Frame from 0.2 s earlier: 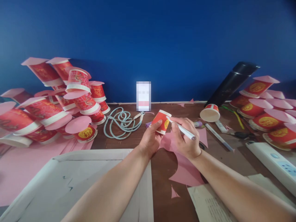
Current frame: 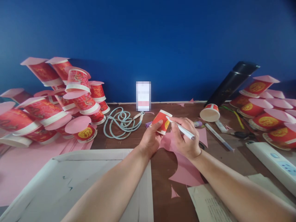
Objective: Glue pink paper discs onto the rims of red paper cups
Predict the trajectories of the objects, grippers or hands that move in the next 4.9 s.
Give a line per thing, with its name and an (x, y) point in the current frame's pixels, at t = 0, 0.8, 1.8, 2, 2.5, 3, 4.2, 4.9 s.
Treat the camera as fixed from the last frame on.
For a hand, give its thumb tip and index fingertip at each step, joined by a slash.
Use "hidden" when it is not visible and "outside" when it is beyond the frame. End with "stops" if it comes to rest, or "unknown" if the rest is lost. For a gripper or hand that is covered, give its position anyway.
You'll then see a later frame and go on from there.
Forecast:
left hand: (162, 121)/(165, 118) (160, 120)/(161, 118) stops
right hand: (173, 125)/(170, 119) (173, 125)/(170, 120) (170, 128)/(167, 125) (170, 128)/(168, 124) (169, 128)/(166, 124) (170, 128)/(167, 123) (171, 128)/(168, 123) (173, 126)/(170, 120)

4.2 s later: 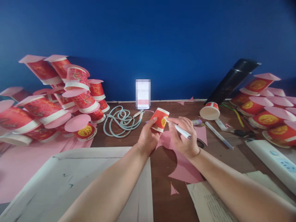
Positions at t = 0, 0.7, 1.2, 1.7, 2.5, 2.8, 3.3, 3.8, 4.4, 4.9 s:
red paper cup with gold emblem: (160, 119) (160, 120) (160, 120) (160, 120) (164, 121) (168, 117) (170, 118) (164, 113) (164, 113) (168, 116)
white marker pen: (179, 129) (182, 128) (180, 129) (179, 131) (177, 118) (183, 119) (183, 119) (186, 117) (185, 116) (180, 120)
left hand: (157, 118)/(158, 117) (158, 118)/(160, 117) (158, 119)/(159, 118) (157, 118)/(158, 118) (160, 118)/(165, 116) (173, 125)/(175, 119) (175, 127)/(176, 122) (162, 119)/(163, 116) (157, 117)/(158, 116) (160, 118)/(162, 117)
right hand: (170, 126)/(167, 121) (172, 124)/(169, 118) (170, 126)/(168, 121) (170, 127)/(166, 122) (172, 116)/(171, 111) (179, 112)/(174, 110) (179, 113)/(177, 109) (179, 117)/(183, 106) (177, 117)/(183, 105) (176, 116)/(175, 110)

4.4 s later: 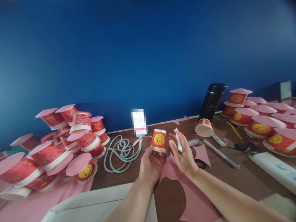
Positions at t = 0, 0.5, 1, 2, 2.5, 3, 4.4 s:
red paper cup with gold emblem: (159, 140) (164, 143) (164, 142) (161, 137) (160, 136) (171, 137) hidden
white marker pen: (179, 141) (176, 145) (177, 145) (181, 150) (181, 141) (185, 138) (176, 155)
left hand: (154, 145)/(154, 144) (156, 146)/(159, 145) (168, 152)/(169, 146) (159, 143)/(159, 144) (165, 144)/(168, 143) (175, 148)/(177, 146) unknown
right hand: (171, 143)/(175, 130) (170, 142)/(170, 135) (171, 142)/(170, 135) (171, 147)/(168, 142) (174, 142)/(174, 133) (176, 136)/(176, 131) (168, 153)/(165, 149)

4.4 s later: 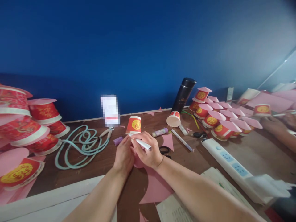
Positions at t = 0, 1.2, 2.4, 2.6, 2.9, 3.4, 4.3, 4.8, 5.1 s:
white marker pen: (142, 144) (148, 137) stops
right hand: (135, 142)/(131, 138) (140, 136)/(138, 133) (139, 136)/(137, 134) (139, 137)/(137, 135) (139, 137)/(136, 135) (139, 137)/(137, 135) (139, 135)/(139, 134) stops

